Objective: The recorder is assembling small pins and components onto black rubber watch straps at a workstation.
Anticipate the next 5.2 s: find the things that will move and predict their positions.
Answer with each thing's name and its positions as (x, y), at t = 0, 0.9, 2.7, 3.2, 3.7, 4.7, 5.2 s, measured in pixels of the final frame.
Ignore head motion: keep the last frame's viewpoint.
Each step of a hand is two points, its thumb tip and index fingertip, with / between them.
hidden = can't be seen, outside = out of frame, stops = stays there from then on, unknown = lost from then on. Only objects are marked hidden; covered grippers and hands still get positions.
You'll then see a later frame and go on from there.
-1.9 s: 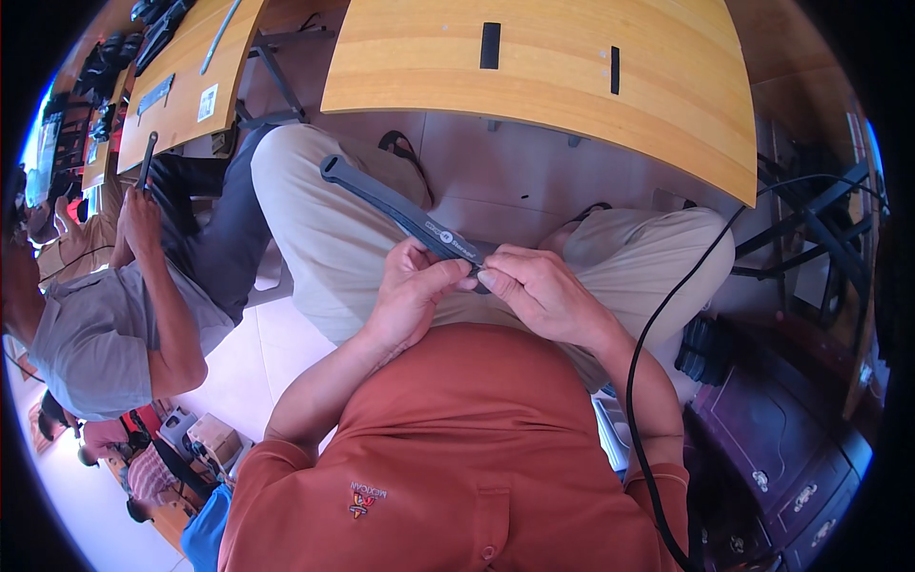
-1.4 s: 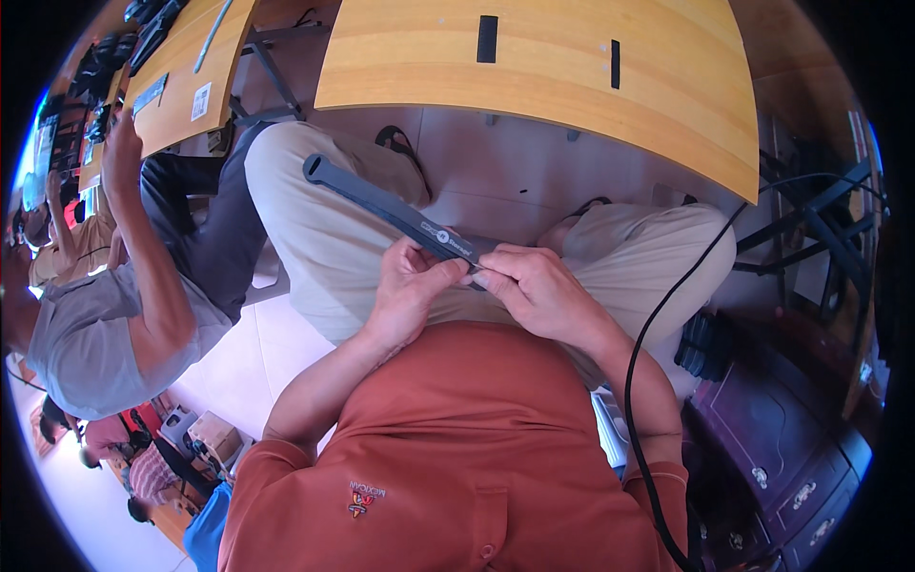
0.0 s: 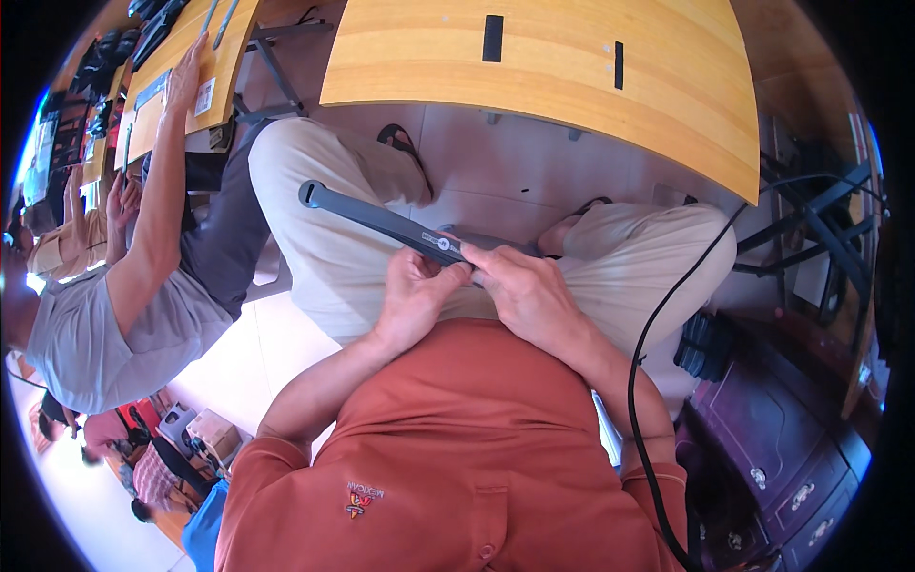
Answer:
stack of dark gray straps with white logo: (386, 225) (442, 197) (420, 141) (393, 172) (385, 185) (384, 198) (384, 195)
small thin metal tool: hidden (492, 280) (490, 253) (490, 248) (479, 247) stops
left hand: (465, 267)/(462, 255) (473, 295)/(486, 272) (461, 237)/(478, 227) (465, 247)/(473, 223) (456, 243)/(463, 222) (445, 242)/(450, 216) (445, 242)/(454, 218)
right hand: (485, 274)/(470, 248) (506, 281)/(490, 272) (486, 268)/(483, 242) (484, 260)/(479, 229) (484, 257)/(473, 229) (487, 258)/(482, 235) (484, 264)/(478, 242)

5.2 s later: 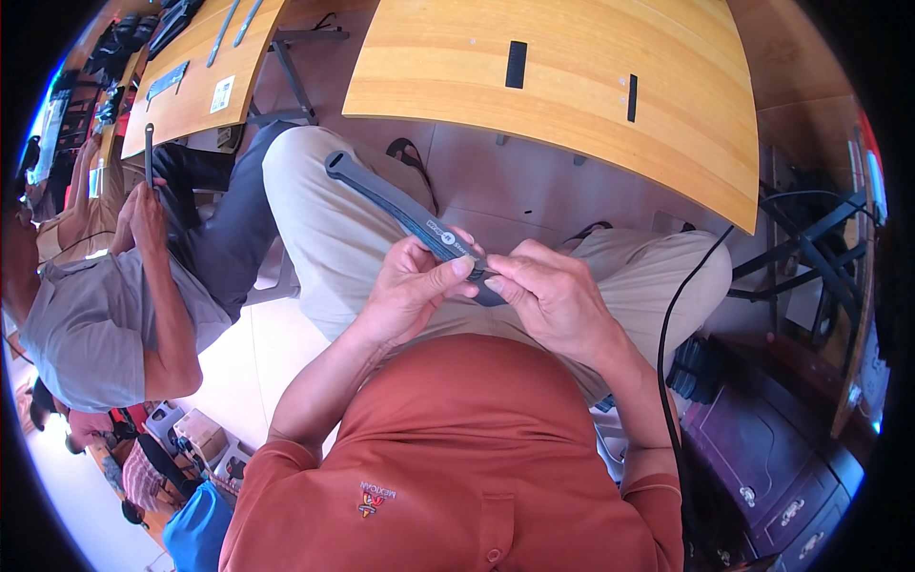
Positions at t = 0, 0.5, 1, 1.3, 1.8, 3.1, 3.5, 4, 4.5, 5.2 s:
stack of dark gray straps with white logo: (405, 210) (403, 216) (398, 217) (391, 221) (386, 225) (418, 218) (416, 211) (417, 210) (431, 197) (450, 202)
small thin metal tool: (489, 272) (487, 274) (487, 277) (484, 279) (481, 278) hidden (509, 320) hidden hidden hidden
left hand: (462, 261)/(470, 238) (460, 265)/(468, 242) (462, 267)/(469, 243) (460, 271)/(468, 244) (459, 273)/(466, 245) (476, 300)/(483, 265) (475, 292)/(482, 259) (468, 289)/(482, 264) (475, 283)/(487, 253) (480, 293)/(491, 264)
right hand: (497, 284)/(493, 262) (494, 288)/(491, 264) (495, 289)/(492, 268) (494, 289)/(492, 269) (493, 287)/(489, 269) (503, 302)/(493, 285) (503, 295)/(497, 282) (498, 283)/(497, 279) (495, 286)/(495, 277) (506, 295)/(500, 291)

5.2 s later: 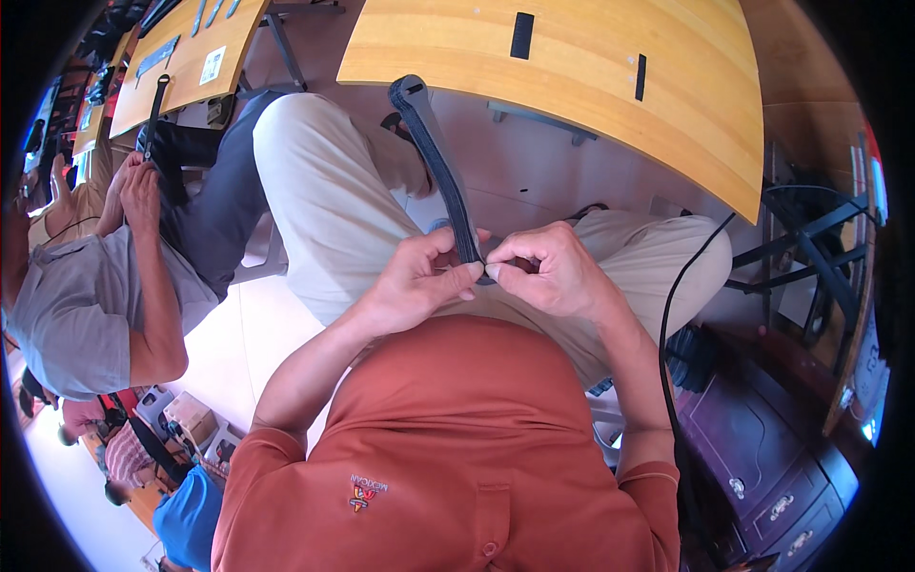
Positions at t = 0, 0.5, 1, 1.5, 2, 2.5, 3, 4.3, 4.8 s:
stack of dark gray straps with white logo: (446, 173) (439, 174) (424, 170) (413, 173) (406, 180) (403, 184) (403, 193) (389, 196) (382, 199)
small thin metal tool: hidden hidden (509, 238) (489, 257) (477, 241) (472, 247) hidden hidden (477, 274)
left hand: (476, 268)/(487, 239) (478, 265)/(486, 240) (475, 251)/(482, 228) (469, 247)/(475, 225) (470, 245)/(473, 224) (465, 249)/(465, 227) (461, 248)/(459, 227) (456, 254)/(453, 238) (444, 261)/(448, 249)
right hand: (503, 271)/(497, 267) (503, 269)/(497, 263) (513, 265)/(504, 220) (501, 275)/(494, 261) (504, 272)/(493, 245) (499, 273)/(488, 247) (492, 266)/(481, 244) (496, 281)/(475, 238) (471, 279)/(463, 253)

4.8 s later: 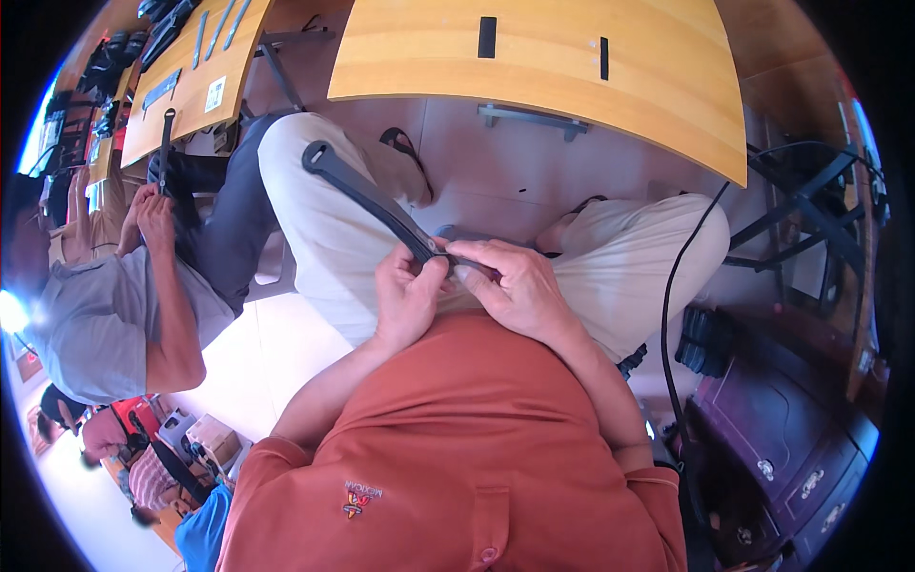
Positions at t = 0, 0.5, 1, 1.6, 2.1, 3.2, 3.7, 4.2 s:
stack of dark gray straps with white logo: (377, 203) (390, 199) (405, 185) (391, 159) (416, 218) (309, 122) (331, 143) (347, 161)
left hand: (440, 256)/(444, 245) (450, 258)/(453, 246) (453, 270)/(461, 262) (448, 257)/(464, 247) (417, 309)/(430, 312) (376, 153)/(384, 147) (411, 183)/(425, 154) (432, 198)/(436, 168)
right hand: (467, 270)/(456, 246) (473, 259)/(470, 252) (451, 289)/(456, 238) (452, 256)/(441, 219) outside (398, 101)/(394, 61) (432, 187)/(422, 161) (470, 187)/(465, 150)

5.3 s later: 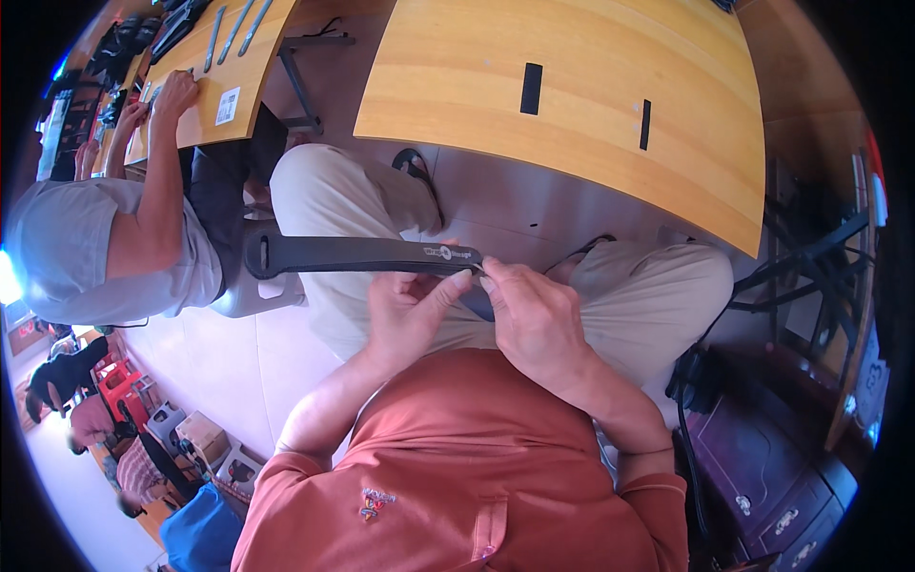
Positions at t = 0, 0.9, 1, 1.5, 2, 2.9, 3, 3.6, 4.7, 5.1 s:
stack of dark gray straps with white logo: (369, 256) (423, 206) (423, 206) (406, 203) (468, 227) (444, 210) (442, 205) (422, 142) (379, 212) (372, 233)
dark gray strap with white logo: hidden hidden hidden hidden (503, 240) outside outside outside stops
small thin metal tool: (479, 269) hidden hidden hidden hidden hidden hidden hidden (495, 291) (490, 288)
left hand: (462, 277)/(455, 245) (457, 293)/(472, 276) (459, 290)/(473, 274) (458, 292)/(473, 267) (460, 328)/(479, 316) (450, 301)/(465, 286) (450, 298)/(465, 281) (468, 249)/(478, 233) (471, 291)/(471, 243) (466, 289)/(467, 244)
right hand: (495, 287)/(490, 264) (498, 303)/(477, 285) (491, 306)/(474, 284) (480, 295)/(478, 279) (551, 191)/(537, 199) outside outside (468, 203)/(469, 184) (506, 307)/(505, 291) (505, 303)/(503, 286)

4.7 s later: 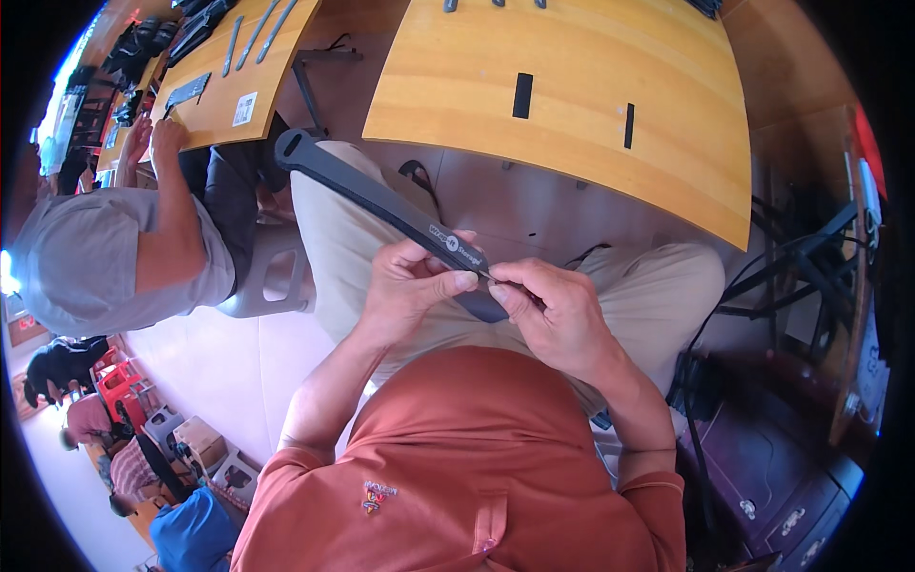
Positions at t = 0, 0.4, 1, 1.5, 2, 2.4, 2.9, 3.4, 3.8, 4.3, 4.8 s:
stack of dark gray straps with white logo: (383, 203) (377, 220) (375, 232) (372, 268) (371, 267) (375, 238) (399, 242) (415, 252) (440, 243) (466, 234) (487, 227)
small thin metal tool: (489, 276) (484, 271) (483, 277) (480, 275) (480, 274) (483, 289) (487, 306) hidden hidden hidden hidden
left hand: (466, 277)/(467, 234) (462, 275)/(463, 234) (465, 280)/(463, 241) (469, 282)/(460, 251) (466, 276)/(456, 250) (463, 283)/(458, 257) (447, 289)/(452, 283) (426, 250)/(417, 236) (470, 202)/(465, 187) (491, 197)/(491, 192) (485, 261)/(486, 261)
right hand: (499, 291)/(498, 275) (498, 286)/(496, 269) (495, 291)/(492, 273) (496, 291)/(490, 271) (487, 286)/(486, 264) (490, 290)/(480, 266) (472, 309)/(464, 282) (435, 246)/(441, 248) (486, 260)/(485, 245) (485, 289)/(495, 267) (475, 236)/(472, 226)

